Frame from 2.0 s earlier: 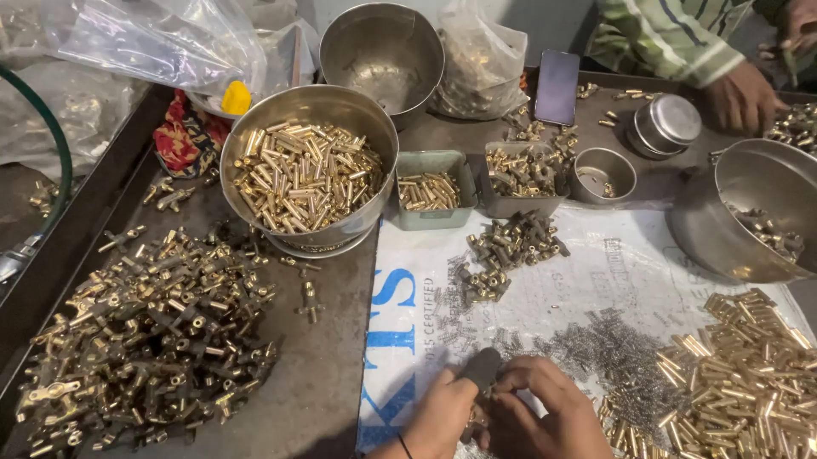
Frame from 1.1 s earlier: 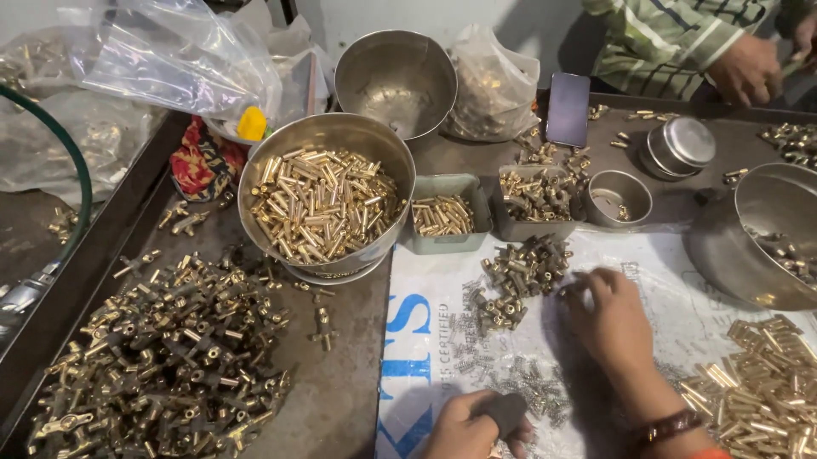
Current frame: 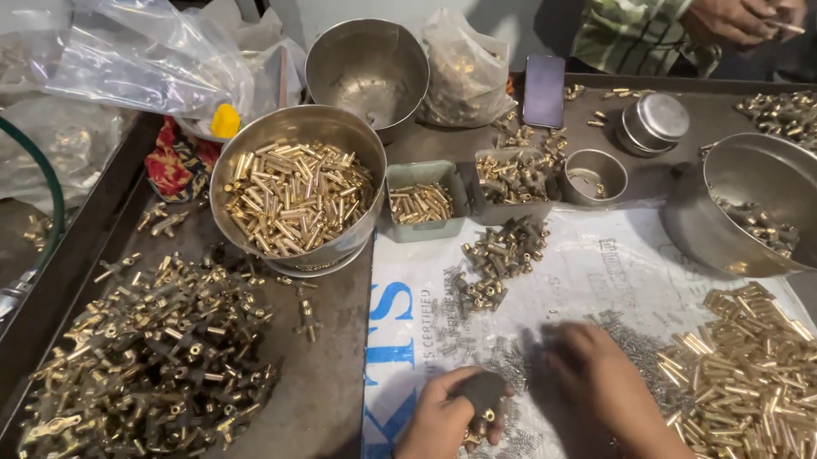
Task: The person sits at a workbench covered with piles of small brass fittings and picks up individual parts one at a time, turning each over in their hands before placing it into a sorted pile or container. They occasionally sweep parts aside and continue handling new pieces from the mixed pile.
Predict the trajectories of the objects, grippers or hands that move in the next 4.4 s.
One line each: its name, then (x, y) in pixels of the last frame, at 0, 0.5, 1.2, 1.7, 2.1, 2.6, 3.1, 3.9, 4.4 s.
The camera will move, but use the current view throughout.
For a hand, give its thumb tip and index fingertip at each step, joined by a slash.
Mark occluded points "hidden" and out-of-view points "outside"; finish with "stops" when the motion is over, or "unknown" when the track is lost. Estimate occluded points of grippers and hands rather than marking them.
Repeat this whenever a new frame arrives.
handful of brass fittings: (479, 426) (488, 409) (497, 412) (495, 410) (489, 410) (489, 401) (491, 404) (477, 445) (465, 418)
left hand: (487, 389)/(507, 392) (506, 432)/(513, 400) (498, 429)/(505, 400) (510, 432)/(516, 409) (509, 426)/(513, 415) (492, 425)/(505, 411) (504, 421)/(514, 410) (504, 408)/(518, 423) (477, 378)/(493, 396)
right hand: (543, 378)/(535, 346) (556, 381)/(554, 351) (551, 405)/(543, 385) (584, 355)/(574, 341) (703, 337)/(706, 323) (537, 401)/(521, 388) (532, 414)/(516, 386) (514, 422)/(504, 398) (526, 409)/(524, 385)

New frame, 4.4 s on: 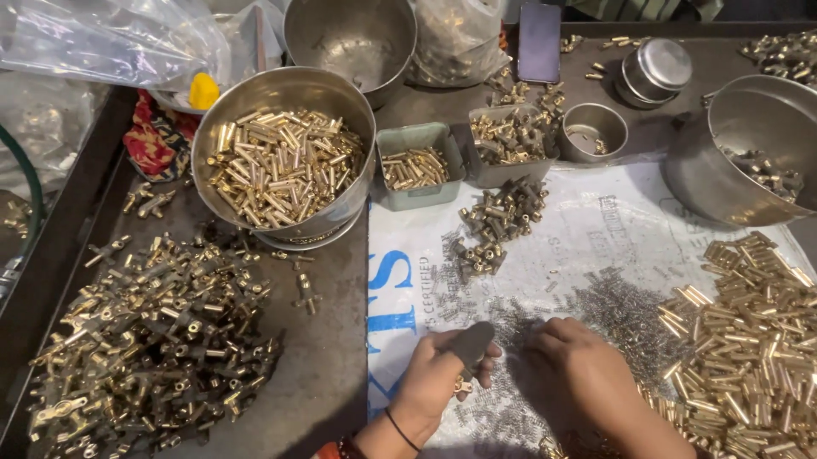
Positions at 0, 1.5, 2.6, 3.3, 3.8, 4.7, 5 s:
handful of brass fittings: (466, 379) (471, 392) (477, 393) (470, 343) (477, 354) (471, 363) (472, 345)
left hand: (477, 339)/(493, 356) (476, 328)/(495, 349) (488, 349)/(492, 377) (495, 354)/(495, 332) (493, 367)/(493, 351) (494, 360)/(505, 357) (494, 354)/(497, 340)
right hand: (527, 366)/(525, 344) (506, 374)/(501, 353) (505, 286)/(505, 255) (510, 302)/(519, 291) (528, 323)/(526, 313) (543, 333)/(541, 311) (560, 318)/(559, 303)

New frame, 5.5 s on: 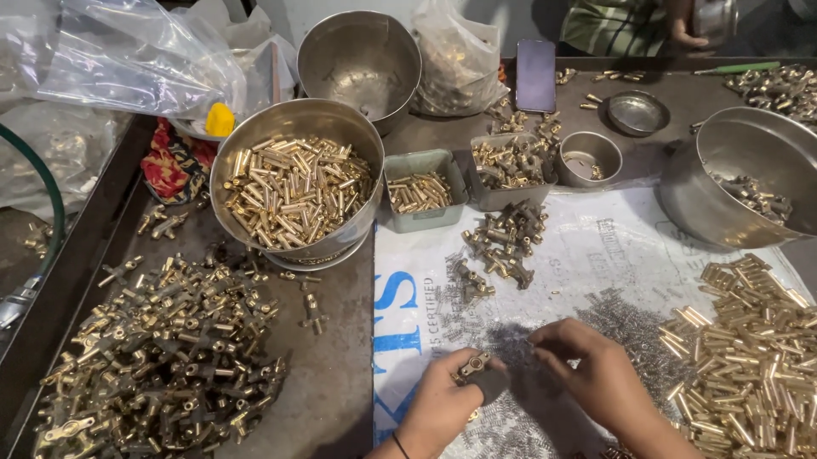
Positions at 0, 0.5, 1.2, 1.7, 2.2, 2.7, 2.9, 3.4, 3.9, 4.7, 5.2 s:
handful of brass fittings: (474, 368) (480, 373) (488, 383) (491, 393) (489, 404) (492, 410) (502, 396) (482, 417) (489, 384) (476, 372) (490, 380)
left hand: (500, 380)/(503, 375) (498, 391)/(505, 376) (502, 404)/(512, 386) (499, 411)/(502, 380) (514, 419)/(512, 405) (513, 434)/(520, 418) (524, 427)/(530, 398) (503, 388)/(517, 390) (512, 399)/(521, 386) (502, 381)/(509, 375) (503, 397)/(503, 375)
right hand: (540, 357)/(536, 341) (527, 386)/(514, 366) (527, 387)/(520, 378) (524, 392)/(509, 370) (513, 406)/(512, 393) (513, 412)/(518, 404) (539, 368)/(535, 352) (730, 309)/(723, 306) (720, 302)/(732, 307) (696, 287)/(709, 277) (537, 371)/(524, 358)

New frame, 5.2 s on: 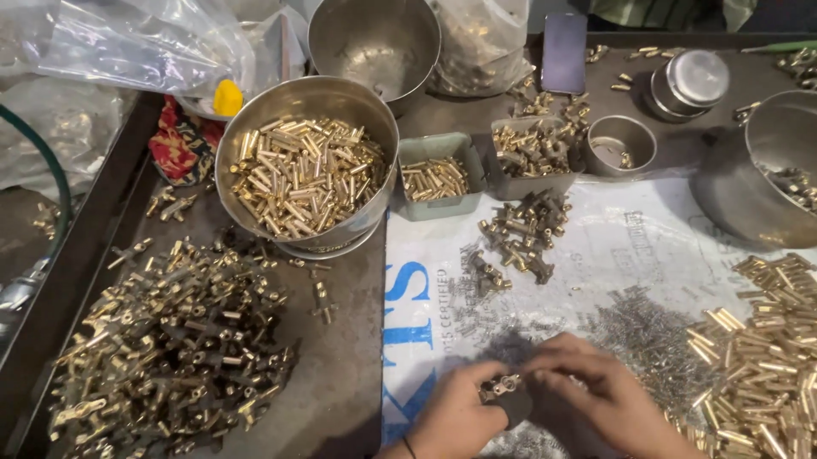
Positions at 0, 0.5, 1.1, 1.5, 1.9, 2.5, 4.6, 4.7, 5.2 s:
handful of brass fittings: (500, 386) (510, 412) (480, 430) (477, 426) (484, 452) outside hidden hidden hidden
small heap of dark brass fittings: (521, 237) (521, 237) (521, 237) (521, 237) (521, 237) (521, 237) (521, 237) (521, 237) (533, 293)
left hand: (513, 406)/(514, 382) (530, 434)/(526, 418) (505, 408)/(521, 406) (483, 381)/(504, 401) (492, 401)/(517, 420) (506, 422)/(539, 451) (501, 391)/(507, 335) (513, 363)/(517, 311) (528, 260)/(529, 237)
right hand: (551, 379)/(538, 365) (539, 396)/(532, 366) (671, 450)/(666, 445) (652, 416)/(640, 417) (636, 409)/(631, 387) outside/(581, 448) (720, 387)/(715, 358) (641, 320)/(634, 288) (571, 266)/(561, 253)

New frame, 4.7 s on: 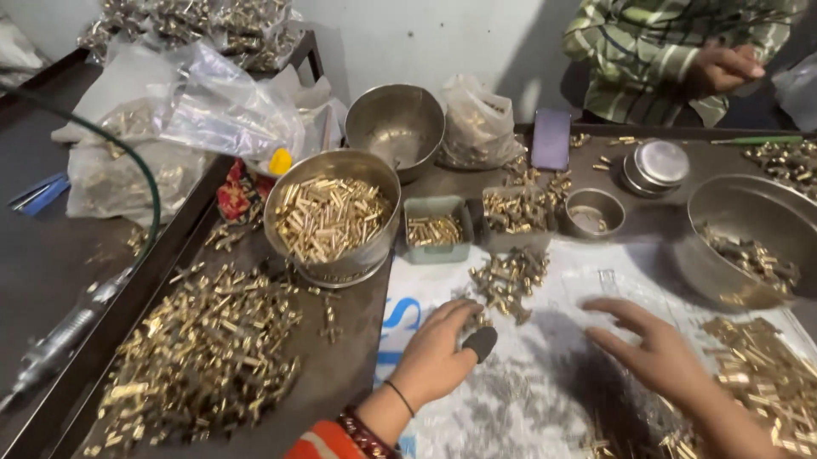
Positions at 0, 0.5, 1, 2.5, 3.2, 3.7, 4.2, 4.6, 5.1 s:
large steel pot: (753, 242) (753, 242) (738, 248) (754, 224) stops
small heap of dark brass fittings: (508, 280) (510, 317) (528, 318) hidden hidden hidden hidden hidden hidden
dark brass valve fitting: hidden hidden hidden hidden hidden hidden hidden (499, 342) (502, 383)
left hand: (471, 349)/(478, 311) (500, 283)/(504, 266) (530, 259)/(536, 249) (543, 261)/(547, 242) unknown
right hand: (593, 334)/(591, 310) (540, 292)/(535, 283) (775, 321)/(791, 321) (731, 268)/(730, 282) outside/(560, 444) outside outside (594, 451)/(581, 420) (572, 375)/(574, 353)

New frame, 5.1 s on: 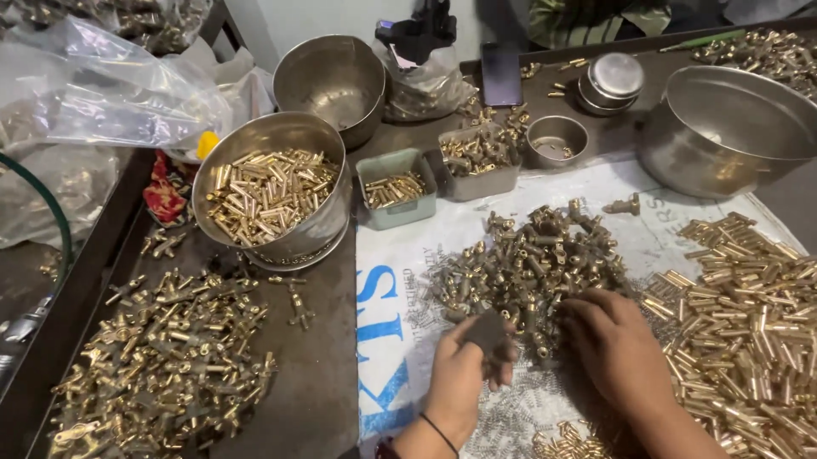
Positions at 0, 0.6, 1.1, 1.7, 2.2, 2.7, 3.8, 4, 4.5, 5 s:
dark brass valve fitting: (498, 352) (527, 347) (509, 370) (525, 383) (531, 389) (523, 379) (540, 426) (535, 412) (505, 389) (510, 392)
left hand: (488, 331)/(507, 326) (516, 387)/(521, 327) (503, 367)/(511, 339) (518, 413)/(529, 375) (529, 412)/(536, 381) (527, 402)/(536, 376) (553, 425)/(560, 426) (542, 393)/(553, 418) (507, 353)/(520, 388) (506, 350)/(524, 392)
right hand: (569, 328)/(568, 305) (569, 339)/(567, 328) (593, 440)/(577, 407) (557, 404)/(548, 373) (585, 374)/(579, 360) (620, 388)/(619, 362) (561, 416)/(548, 399) (584, 391)/(580, 378) (566, 432)/(559, 411) (565, 396)/(574, 384)

